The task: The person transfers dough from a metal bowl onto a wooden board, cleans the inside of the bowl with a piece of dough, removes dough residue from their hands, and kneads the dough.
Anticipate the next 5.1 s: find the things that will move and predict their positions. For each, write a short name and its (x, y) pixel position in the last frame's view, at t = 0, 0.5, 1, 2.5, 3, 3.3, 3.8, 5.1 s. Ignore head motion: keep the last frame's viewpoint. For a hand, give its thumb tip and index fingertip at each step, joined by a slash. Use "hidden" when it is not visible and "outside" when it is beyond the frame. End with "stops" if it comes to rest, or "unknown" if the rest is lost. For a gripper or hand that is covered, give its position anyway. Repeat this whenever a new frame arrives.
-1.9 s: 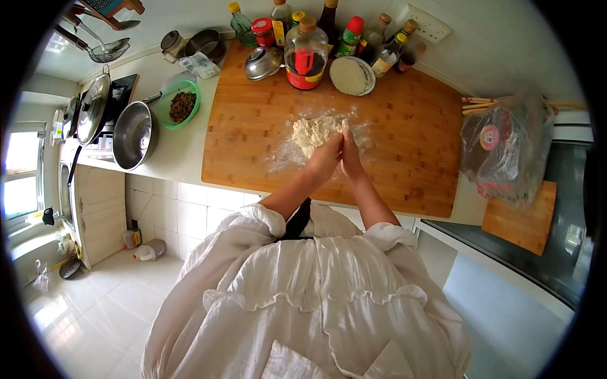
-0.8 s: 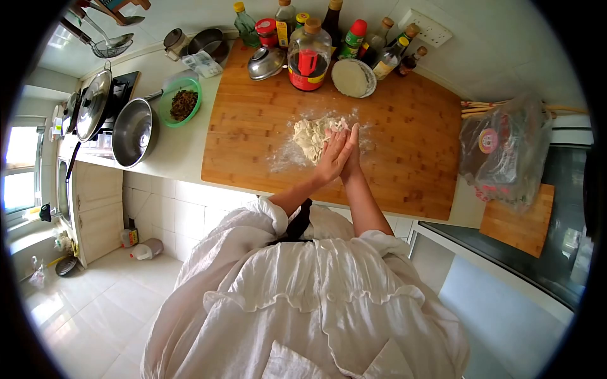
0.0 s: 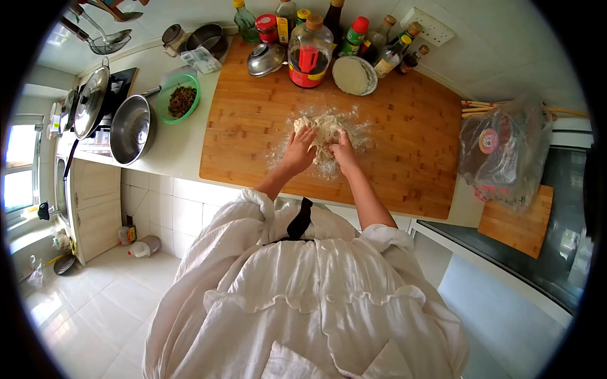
left hand: (315, 148)/(316, 128) (342, 139)/(334, 111) (338, 141)/(336, 135) (333, 130)/(325, 124) (336, 129)/(333, 121) (330, 132)/(327, 125) (298, 163)/(289, 139) (319, 137)/(331, 139)
right hand: (329, 145)/(332, 128) (343, 143)/(354, 118) (344, 143)/(344, 128) (351, 128)/(343, 120) (350, 132)/(343, 129) (358, 149)/(366, 136) (328, 185)/(333, 166) (327, 145)/(330, 132)

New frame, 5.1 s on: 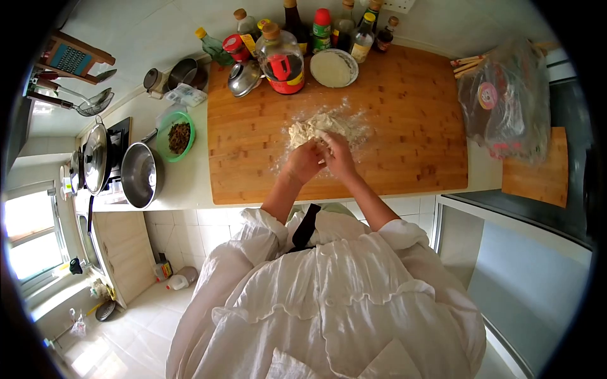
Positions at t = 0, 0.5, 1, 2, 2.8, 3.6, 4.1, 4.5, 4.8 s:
left hand: (312, 139)/(324, 138) (309, 142)/(312, 136) (333, 158)/(340, 132) (331, 142)/(330, 133) (300, 127)/(307, 124) (298, 148)/(294, 146) (298, 147)/(294, 149) (286, 151)/(284, 149) (285, 148)/(282, 145)
right hand: (321, 146)/(320, 132) (339, 135)/(342, 136) (345, 128)/(339, 130) (342, 135)/(336, 143) (326, 145)/(320, 126) (361, 147)/(357, 135) (333, 84)/(335, 76) (326, 78)/(324, 70) (336, 98)/(334, 96)

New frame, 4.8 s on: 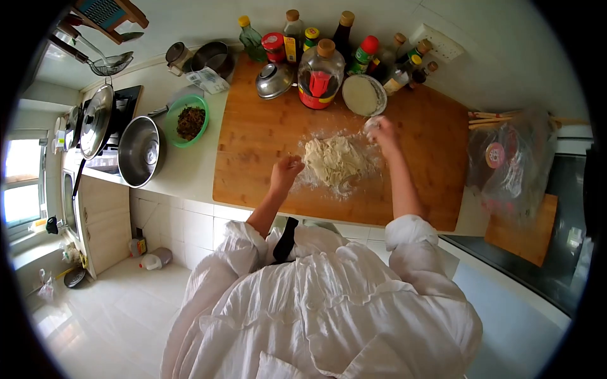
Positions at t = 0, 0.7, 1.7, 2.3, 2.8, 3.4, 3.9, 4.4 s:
pale lump of dough: (335, 159) (335, 159) (329, 160) (331, 162) (339, 165) (335, 153) (338, 163) (369, 158)
left hand: (302, 164)/(299, 160) (306, 164)/(296, 153) (314, 145)/(306, 142) (300, 148)/(293, 140) (330, 188)/(331, 168) (324, 141)/(327, 141) (316, 164)/(314, 161) (374, 176)/(368, 150)
right hand: (363, 128)/(361, 126) (358, 159)/(360, 152) (332, 145)/(342, 135) (348, 150)/(355, 137) (349, 184)/(351, 167) (338, 142)/(343, 132) (338, 174)/(354, 150) (369, 169)/(371, 159)

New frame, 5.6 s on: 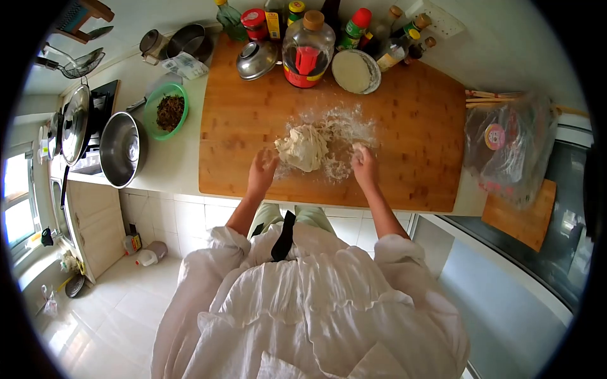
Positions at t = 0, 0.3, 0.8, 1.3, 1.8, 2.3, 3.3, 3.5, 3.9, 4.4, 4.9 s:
pale lump of dough: (304, 148) (304, 148) (304, 148) (304, 148) (304, 148) (304, 148) (304, 148) (306, 150) (322, 150) (340, 153) (326, 129)
left hand: (275, 158)/(265, 148) (299, 149)/(284, 137) (295, 162)/(276, 146) (293, 162)/(276, 145) (294, 161)/(276, 147) (300, 158)/(283, 139) (300, 164)/(288, 141) (293, 161)/(279, 142) (319, 150)/(312, 140) (340, 147)/(336, 136) (326, 119)/(320, 106)
right hand: (352, 157)/(352, 147) (327, 136)/(331, 120) (328, 141)/(327, 124) (331, 147)/(325, 132) (332, 150)/(328, 134) (342, 154)/(338, 139) (328, 146)/(326, 129) (329, 167)/(330, 145) (326, 157)/(329, 143) (354, 169)/(349, 163) (331, 121)/(336, 111)

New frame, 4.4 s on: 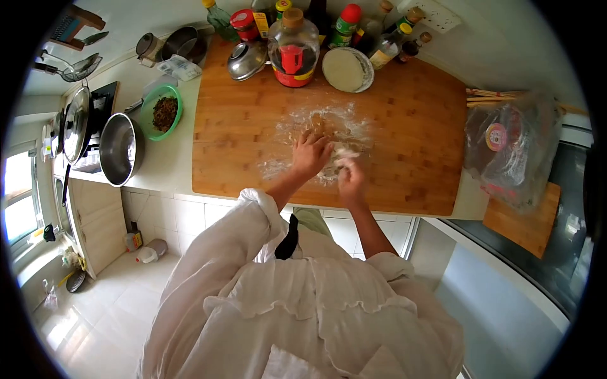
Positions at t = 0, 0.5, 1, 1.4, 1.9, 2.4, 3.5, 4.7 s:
pale lump of dough: (329, 153) (317, 127) (318, 146) (318, 157) (315, 164) (320, 140) (306, 159) (303, 159)
left hand: (329, 147)/(325, 136) (316, 118)/(309, 105) (320, 132)/(325, 124) (312, 166)/(314, 153) (312, 173)/(311, 158) (327, 120)/(323, 112) (310, 137)/(313, 128) (304, 138)/(304, 130)
right hand: (342, 170)/(336, 164) (321, 120)/(327, 110) (331, 129)/(332, 132) (332, 178)/(340, 157) (316, 174)/(329, 160) (333, 122)/(343, 113) (282, 185)/(276, 172) (324, 126)/(328, 122)

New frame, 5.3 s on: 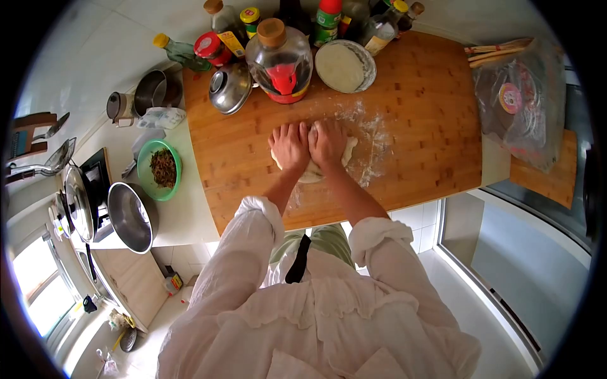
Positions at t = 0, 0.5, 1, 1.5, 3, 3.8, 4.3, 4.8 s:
pale lump of dough: (312, 156) (319, 180) (369, 178) (371, 174) (364, 139) (332, 163) (293, 169) (300, 176)
left hand: (304, 125)/(298, 124) (310, 195)/(306, 169) (360, 187)/(345, 168) (371, 179)/(367, 170) (364, 111)/(357, 110) (307, 181)/(301, 172) (290, 178)/(266, 160) (300, 197)/(286, 176)
right hand: (314, 128)/(316, 125) (337, 177)/(336, 158) (376, 161)/(378, 152) (371, 180)/(376, 165) (374, 116)/(376, 117) (353, 158)/(351, 136) (315, 110)/(317, 88) (334, 136)/(333, 113)

